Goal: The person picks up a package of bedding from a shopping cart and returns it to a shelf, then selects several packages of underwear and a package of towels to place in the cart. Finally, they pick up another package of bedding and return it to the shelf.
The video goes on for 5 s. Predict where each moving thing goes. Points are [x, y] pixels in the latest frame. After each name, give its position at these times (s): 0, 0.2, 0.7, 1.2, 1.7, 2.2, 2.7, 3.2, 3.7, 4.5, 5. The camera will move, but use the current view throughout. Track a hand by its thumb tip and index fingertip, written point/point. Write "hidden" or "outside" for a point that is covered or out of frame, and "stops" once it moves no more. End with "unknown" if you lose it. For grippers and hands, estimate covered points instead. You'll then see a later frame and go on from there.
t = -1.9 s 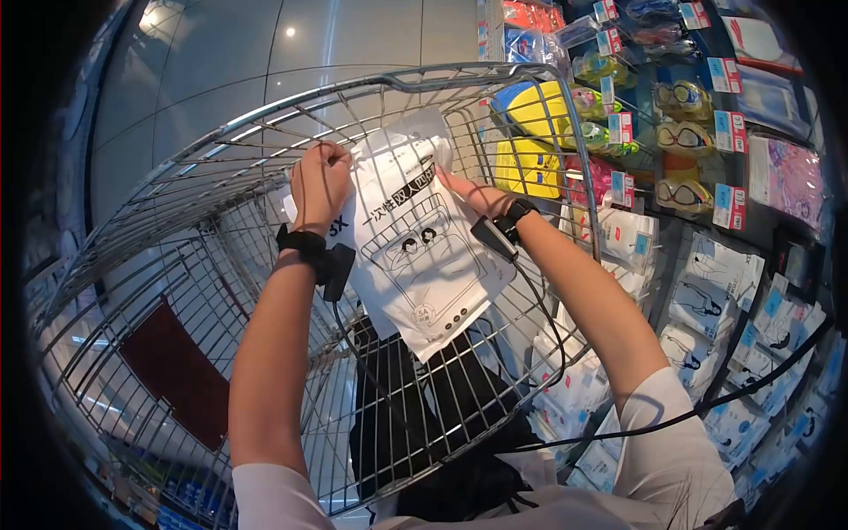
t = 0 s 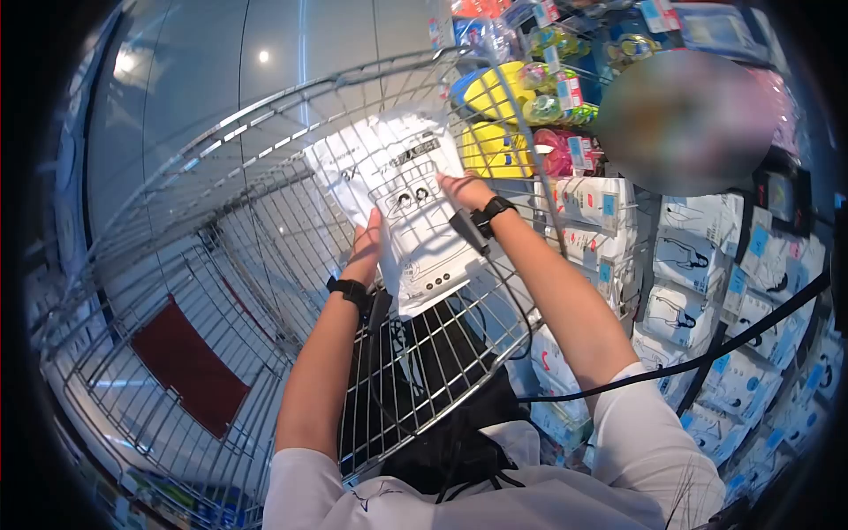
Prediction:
large white bedding package: [404, 205] [413, 195] [502, 262] stops
bunch of underwear packs with boy drawing and blue dot: hidden hidden [727, 378] [727, 378] [736, 379] [731, 367] [735, 378] [745, 398] [742, 405] [742, 432] [738, 453]
left hand: [372, 213]/[374, 219] [364, 212]/[370, 215] [551, 234]/[540, 190] [750, 409]/[764, 377] [744, 393]/[758, 374] [759, 361]/[759, 336] [757, 369]/[757, 359] [770, 401]/[765, 393] [776, 385]/[766, 378] [773, 415]/[764, 407] [766, 433]/[759, 422]
right hand: [440, 184]/[443, 176] [424, 163]/[428, 151] [722, 311]/[705, 264] [723, 439]/[732, 418] [738, 417]/[740, 404] [748, 405]/[745, 387] [754, 412]/[746, 392] [756, 413]/[755, 400] [755, 425]/[755, 412] [747, 434]/[747, 424] [740, 452]/[741, 435]

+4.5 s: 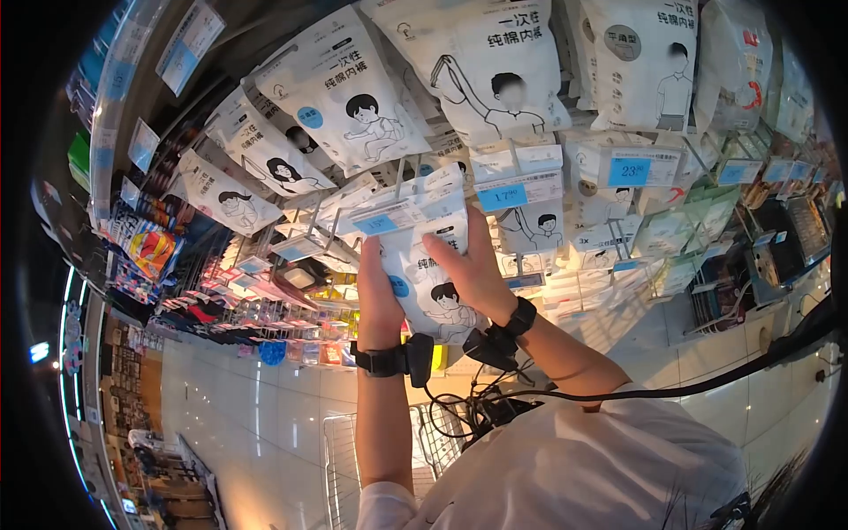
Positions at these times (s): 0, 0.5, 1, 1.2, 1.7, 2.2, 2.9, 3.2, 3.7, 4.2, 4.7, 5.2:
bunch of underwear packs with boy drawing and blue dot: [428, 265] [429, 287] [429, 307] [415, 331] [346, 431] [335, 502] [414, 486] [439, 482] [436, 480] [432, 482] [432, 482] hidden
left hand: [370, 235]/[393, 223] [374, 261]/[397, 246] [368, 309]/[388, 281] [361, 351]/[376, 318] [315, 456]/[319, 427] [319, 516]/[317, 498] [397, 501]/[399, 490] [425, 498]/[430, 487] [425, 498]/[430, 486] [385, 510]/[396, 501] [331, 482]/[334, 468] [347, 369]/[318, 353]
right hand: [430, 241]/[445, 207] [437, 269]/[446, 238] [443, 312]/[451, 266] [438, 349]/[443, 291] [358, 431]/[349, 397] [320, 492]/[321, 487] [395, 485]/[406, 469] [421, 480]/[430, 463] [416, 480]/[433, 473] [343, 449]/[346, 445] [358, 384]/[350, 371] [421, 288]/[423, 252]

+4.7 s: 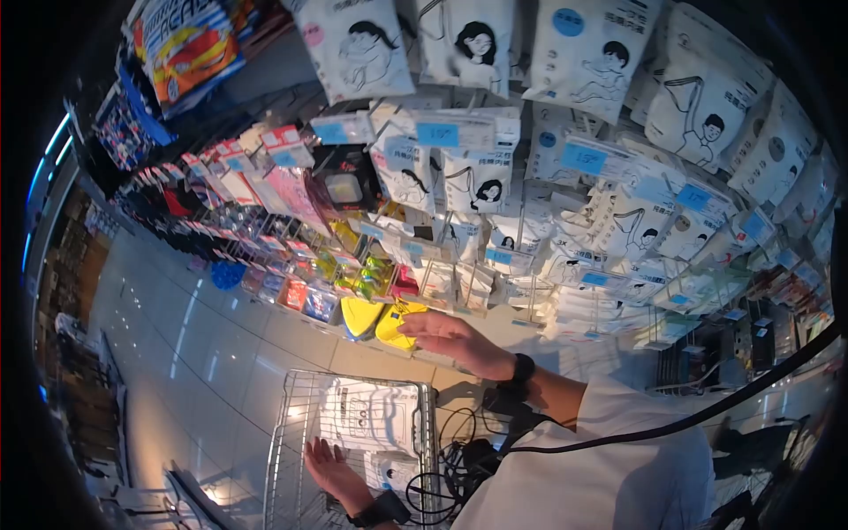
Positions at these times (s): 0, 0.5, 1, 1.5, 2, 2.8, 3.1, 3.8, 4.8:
bunch of underwear packs with long-haired woman drawing: [477, 179] [477, 179] [477, 179] [483, 158] [484, 157] [488, 177] [480, 182] [476, 208] [489, 235]
left hand: [304, 459]/[306, 441] [448, 316]/[401, 283] [492, 194]/[453, 162] [482, 161]/[468, 139] [439, 120]/[462, 118] [457, 137]/[461, 133] [447, 134]/[456, 133] [427, 161]/[446, 154] [496, 209]/[460, 182]
right hand: [421, 342]/[404, 322] [570, 246]/[557, 213] [544, 199]/[555, 159] [494, 179]/[525, 131] [487, 159]/[514, 124] [481, 156]/[507, 130] [478, 170]/[500, 128] [474, 195]/[483, 154] [510, 214]/[492, 174]

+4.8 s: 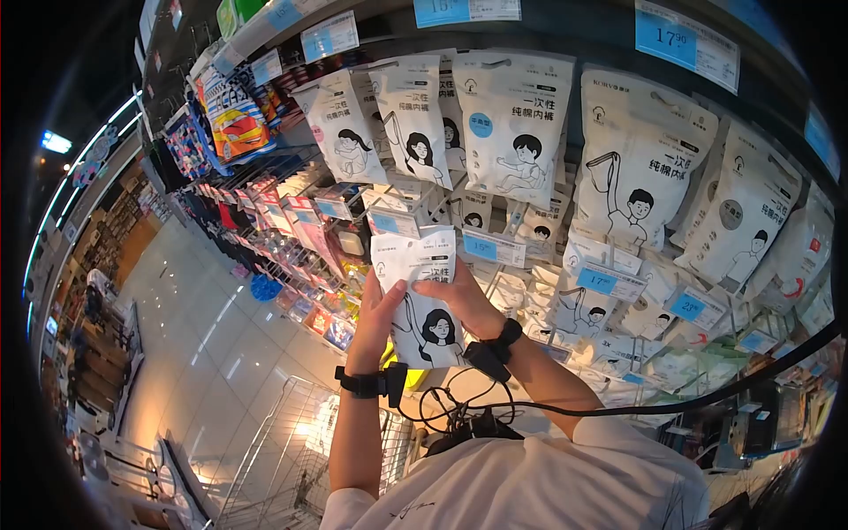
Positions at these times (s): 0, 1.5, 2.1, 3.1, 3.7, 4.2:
bunch of underwear packs with boy drawing and blue dot: hidden hidden [338, 484] [347, 487] [363, 486] [360, 483]
bunch of underwear packs with long-haired woman drawing: [420, 298] [288, 460] [311, 467] [325, 459] stops
left hand: [402, 281]/[395, 258] [276, 461]/[282, 459] [302, 471]/[306, 470] [348, 498]/[357, 505] [355, 492]/[364, 493] [357, 486]/[359, 488]
right hand: [419, 285]/[422, 253] [278, 452]/[283, 445] [303, 462]/[306, 455] [331, 420]/[335, 423] [337, 415]/[340, 419] [363, 397]/[360, 400]

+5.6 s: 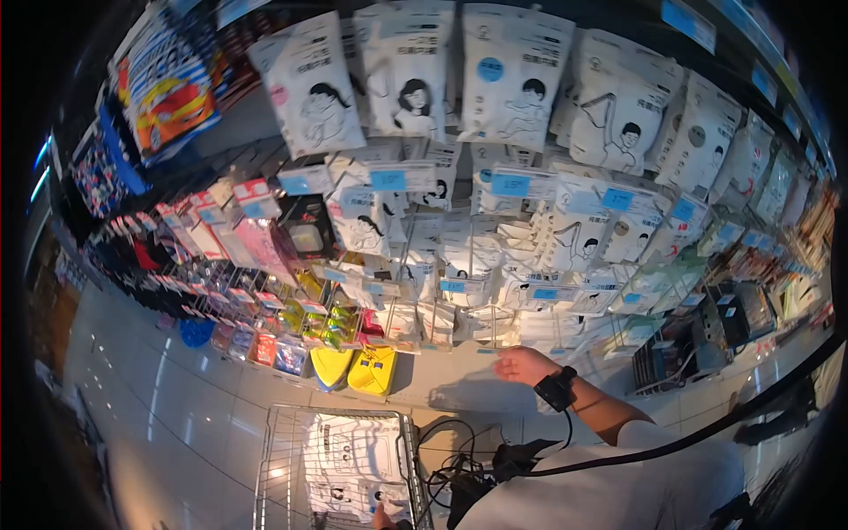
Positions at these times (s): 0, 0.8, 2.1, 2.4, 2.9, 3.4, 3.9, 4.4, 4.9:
bunch of underwear packs with boy drawing and blue dot: [378, 501] [440, 499] hidden hidden hidden hidden hidden hidden hidden
bunch of underwear packs with girl drawing and pink dot: [360, 219] [360, 219] [365, 194] [365, 195] [364, 206] stops
left hand: [383, 500]/[388, 503] [349, 334]/[322, 314] [359, 176]/[346, 150] [360, 177]/[348, 152] [363, 178]/[353, 157] [360, 168]/[355, 154] [362, 166]/[351, 155] [357, 206]/[345, 157] [356, 211]/[347, 156]
right hand: [503, 351]/[499, 356] [491, 282]/[474, 254] [380, 184]/[375, 176] [389, 181]/[381, 176] [383, 218]/[385, 179] [377, 221]/[381, 178] [378, 217]/[379, 173] [384, 220]/[381, 184] [378, 229]/[380, 173]

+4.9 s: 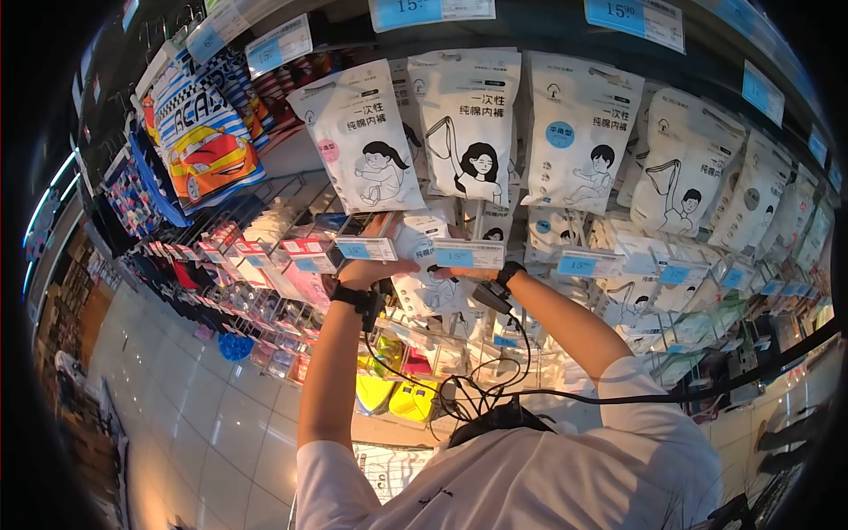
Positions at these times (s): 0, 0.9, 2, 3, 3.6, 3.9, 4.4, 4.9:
bunch of underwear packs with girl drawing and pink dot: [427, 269] [429, 275] [428, 305] [450, 355] outside outside outside outside
left hand: [413, 268]/[403, 210] [418, 270]/[397, 216] [410, 298]/[390, 250] [435, 379]/[396, 338] outside outside outside outside
right hand: [435, 283]/[435, 223] [440, 272]/[437, 223] [435, 295]/[427, 254] [468, 371]/[439, 309] [434, 524]/[393, 493] outside outside [343, 489]/[342, 481]

